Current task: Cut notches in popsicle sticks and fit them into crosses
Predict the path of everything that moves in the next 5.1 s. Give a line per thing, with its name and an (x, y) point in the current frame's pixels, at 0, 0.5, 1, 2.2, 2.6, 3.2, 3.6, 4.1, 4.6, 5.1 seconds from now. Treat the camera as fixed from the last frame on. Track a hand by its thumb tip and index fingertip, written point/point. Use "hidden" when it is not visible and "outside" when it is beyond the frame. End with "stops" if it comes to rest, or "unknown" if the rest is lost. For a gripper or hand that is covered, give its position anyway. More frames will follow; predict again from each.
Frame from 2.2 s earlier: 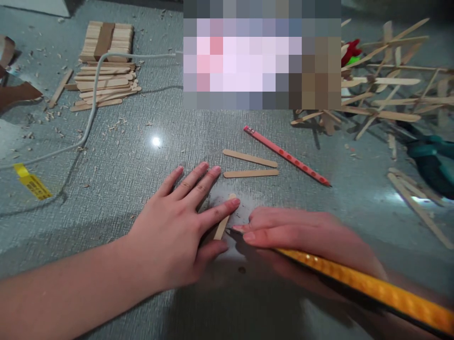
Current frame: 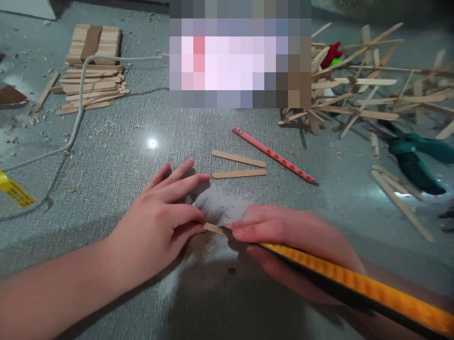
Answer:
yellow and black utility knife: (337, 280) (335, 274) (327, 289) (305, 311) (311, 313) (323, 305) (331, 299) (352, 265) (351, 263) (351, 261)
wooden popsicle stick: (215, 230) (216, 234) (215, 234) (215, 235) (217, 235) (217, 235) (217, 234) (220, 232) (230, 249) (216, 243)
left hand: (202, 217)/(203, 226) (207, 227)/(210, 236) (204, 222)/(208, 240) (200, 281)/(211, 238) (205, 282)/(210, 239) (213, 281)/(210, 237) (213, 281)/(211, 238) (212, 265)/(210, 239) (232, 253)/(231, 251) (205, 235)/(212, 230)
right hand: (248, 245)/(237, 251) (253, 243)/(240, 248) (243, 251)/(228, 256) (231, 263)/(227, 273) (239, 263)/(239, 277) unknown

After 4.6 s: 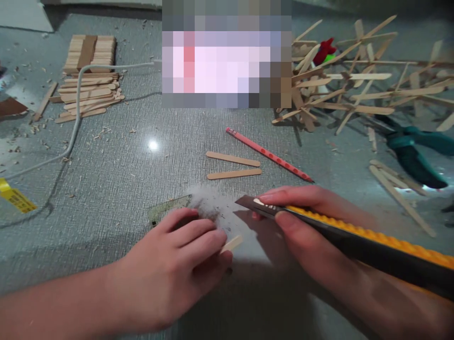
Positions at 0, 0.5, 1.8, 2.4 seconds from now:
yellow and black utility knife: (338, 260) (338, 259) (304, 294) (279, 315)
wooden popsicle stick: (224, 249) (212, 243) (209, 234) (210, 236)
left hand: (226, 253)/(226, 251) (200, 236)/(208, 231) (192, 230)/(201, 245) (197, 229)/(205, 238)

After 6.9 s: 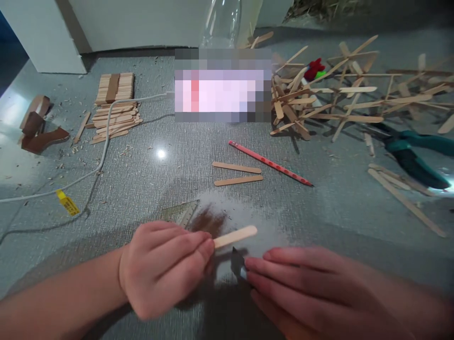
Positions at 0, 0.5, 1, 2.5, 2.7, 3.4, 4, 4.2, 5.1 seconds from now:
yellow and black utility knife: hidden (294, 319) (331, 300) (324, 246) (324, 248) (321, 260) (317, 261) (315, 261) (310, 259)
wooden popsicle stick: (227, 239) (242, 249) (232, 238) (229, 227) (229, 230) (229, 237) stops
left hand: (214, 254)/(211, 251) (220, 266)/(215, 268) (220, 243)/(218, 245) (216, 237)/(223, 238) (215, 242)/(222, 241) (218, 241)/(222, 244) (217, 240)/(219, 242) stops

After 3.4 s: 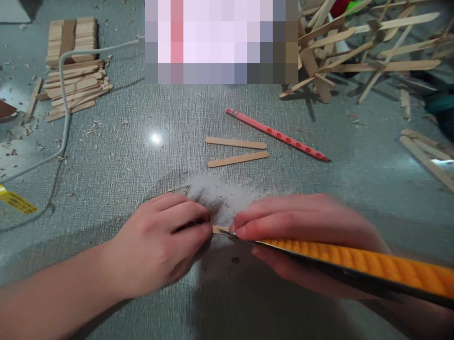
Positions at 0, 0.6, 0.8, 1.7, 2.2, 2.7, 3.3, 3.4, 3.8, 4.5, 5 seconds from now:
yellow and black utility knife: (348, 263) (340, 264) (338, 263) (331, 262) (329, 270) (328, 275) (332, 277) (332, 278) (327, 273) stops
right hand: (250, 244)/(242, 250) (251, 247)/(244, 255) (249, 247)/(240, 253) (247, 245)/(239, 256) (247, 249)/(240, 255) (247, 253)/(239, 263) (251, 252)/(244, 261) (253, 251)/(243, 261) (250, 252)/(237, 253) stops

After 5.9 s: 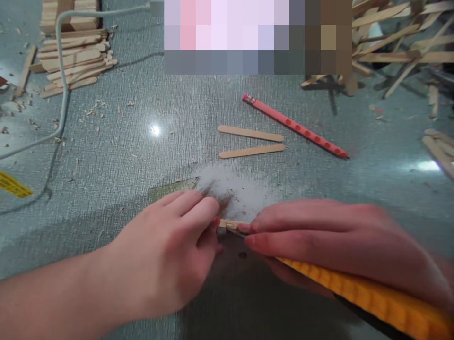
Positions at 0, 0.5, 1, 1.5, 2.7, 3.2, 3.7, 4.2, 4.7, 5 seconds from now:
yellow and black utility knife: (351, 291) (357, 289) (360, 264) (360, 263) (351, 271) (372, 236) (390, 237) (392, 235) (387, 222) (396, 227)
wooden popsicle stick: (229, 224) (229, 224) (229, 224) (228, 225) (228, 226) (229, 223) (233, 224) (238, 226) (233, 225) (234, 226)
left hand: (212, 225)/(208, 243) (212, 229)/(204, 244) (215, 226)/(207, 240) (218, 227)/(210, 238) (219, 216)/(200, 243) (217, 241)/(213, 233) (222, 250)/(221, 229) (224, 232)/(220, 224) (221, 257)/(222, 234) (223, 260)/(221, 235)
right hand: (260, 249)/(255, 267) (263, 252)/(264, 275) (263, 241)/(255, 251) (260, 244)/(256, 254) (259, 245)/(250, 256) (256, 232)/(252, 237) (257, 233)/(255, 239) (258, 234)/(255, 238) stops

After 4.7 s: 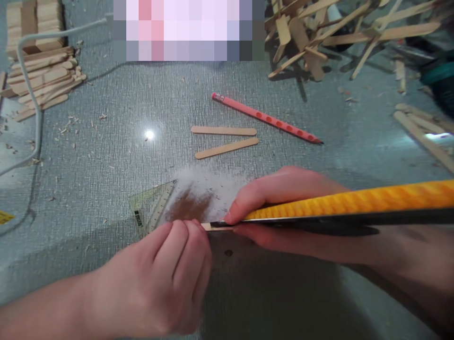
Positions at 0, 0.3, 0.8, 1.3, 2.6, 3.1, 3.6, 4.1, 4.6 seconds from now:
yellow and black utility knife: (340, 210) (349, 213) (353, 231) (359, 173) hidden (385, 172) (348, 194) (312, 245) (304, 259)
wooden popsicle stick: (214, 227) (213, 227) (215, 227) (230, 243) (244, 237) (208, 219) (204, 208) (204, 217) (207, 216)
left hand: (199, 260)/(205, 236) (201, 263)/(204, 238) (203, 259)/(204, 237) (197, 238)/(197, 244) (203, 240)/(207, 254) (194, 226)/(190, 234) (195, 222)/(198, 198) (196, 222)/(220, 197) (205, 230)/(221, 193)
right hand: (237, 233)/(233, 236) (235, 232)/(231, 236) (240, 235)/(232, 244) (240, 216)/(240, 217) unknown

